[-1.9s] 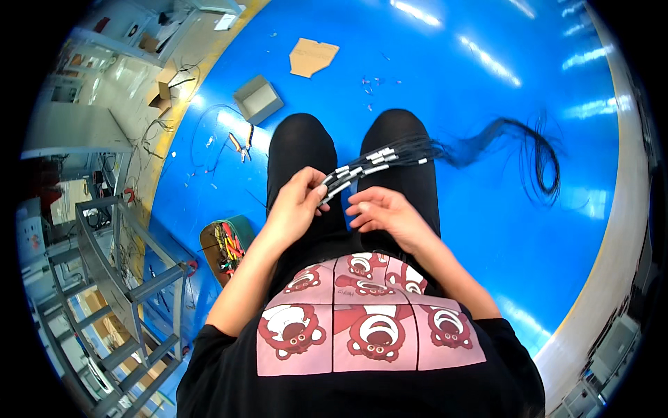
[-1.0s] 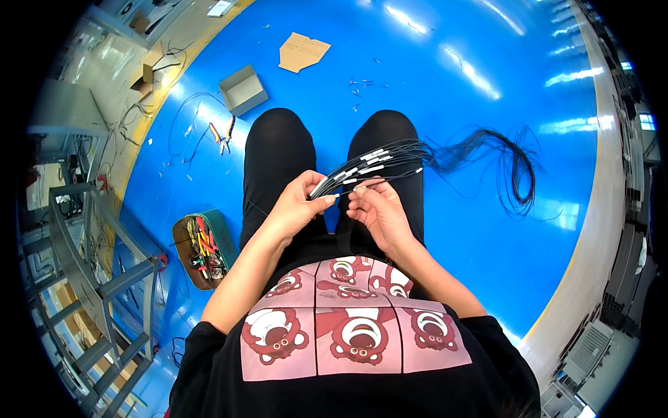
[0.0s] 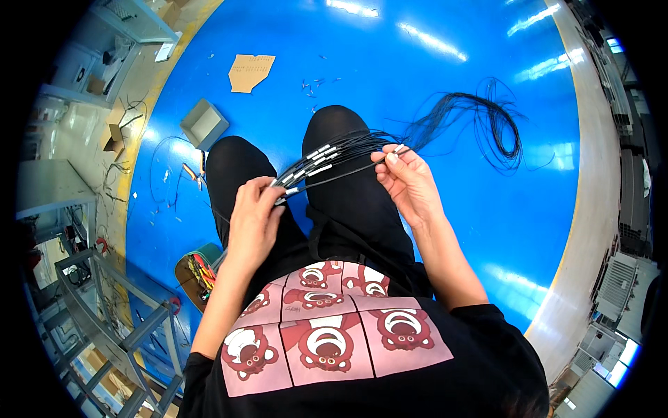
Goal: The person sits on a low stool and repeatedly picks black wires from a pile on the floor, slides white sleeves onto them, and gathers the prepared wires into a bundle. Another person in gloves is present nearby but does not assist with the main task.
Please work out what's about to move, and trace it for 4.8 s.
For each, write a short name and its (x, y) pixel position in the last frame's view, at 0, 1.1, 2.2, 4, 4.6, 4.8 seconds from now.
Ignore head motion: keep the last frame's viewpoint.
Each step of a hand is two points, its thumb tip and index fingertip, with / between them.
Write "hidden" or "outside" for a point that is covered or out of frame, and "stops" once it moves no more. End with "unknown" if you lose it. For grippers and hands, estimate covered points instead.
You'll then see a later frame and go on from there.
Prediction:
bundle of black wires with white sleeves: (329, 156) (344, 160) (340, 211) (340, 198) (335, 202) (331, 202)
left hand: (281, 209)/(282, 189) (250, 164)/(257, 180) (286, 189)/(283, 190) (297, 187)/(298, 189) (291, 175)/(301, 177) (295, 181)/(300, 184)
right hand: (393, 153)/(387, 148) (396, 142)/(401, 160) (303, 200)/(306, 197) (345, 161)/(351, 167) (347, 173)/(350, 179) (333, 173)/(337, 177)

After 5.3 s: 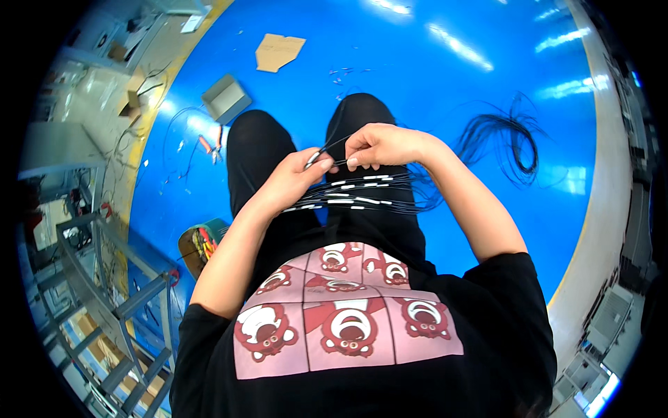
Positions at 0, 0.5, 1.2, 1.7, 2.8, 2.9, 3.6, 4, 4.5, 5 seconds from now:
bundle of black wires with white sleeves: (365, 189) (371, 171) (372, 160) (361, 163) (353, 174) (354, 174) (363, 166) (359, 161) (356, 177) (362, 173)
left hand: (333, 161)/(331, 170) (297, 145)/(302, 156) (306, 157)/(304, 168) (270, 129)/(280, 138) (316, 156)/(317, 155) (318, 156)/(318, 154) (322, 155)/(317, 156) (313, 152)/(312, 160) (308, 142)/(320, 128) (328, 153)/(323, 153)
right hand: (350, 165)/(358, 169) (432, 132)/(430, 135) (432, 78)/(429, 79) (416, 95)/(415, 90) (359, 144)/(359, 141) (355, 145)/(356, 142) (408, 110)/(407, 105) (415, 98)/(416, 94) (356, 153)/(348, 148) (346, 138)/(350, 142)

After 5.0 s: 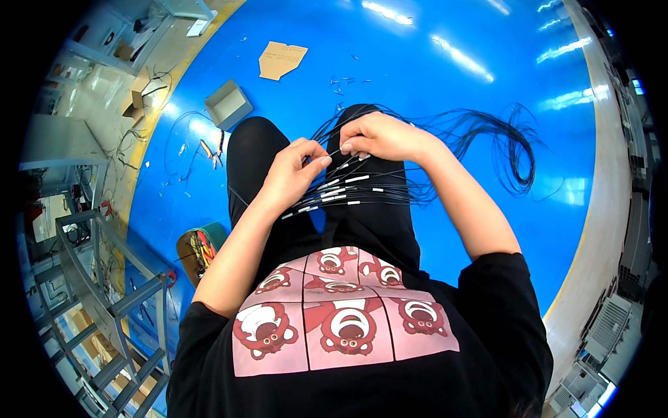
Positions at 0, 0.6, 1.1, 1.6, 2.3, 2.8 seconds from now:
bundle of black wires with white sleeves: (360, 182) (348, 184) (349, 185) (344, 187) (371, 175) (366, 175)
left hand: (328, 162)/(322, 161) (321, 153)/(318, 158) (319, 154)/(316, 157) (313, 152)/(309, 156) (320, 151)/(316, 154) (324, 158)/(317, 158)
right hand: (345, 148)/(349, 151) (352, 152)/(352, 147) (346, 148)/(348, 141) (335, 143)/(333, 132) (317, 204)/(314, 202) (348, 176)/(341, 167)

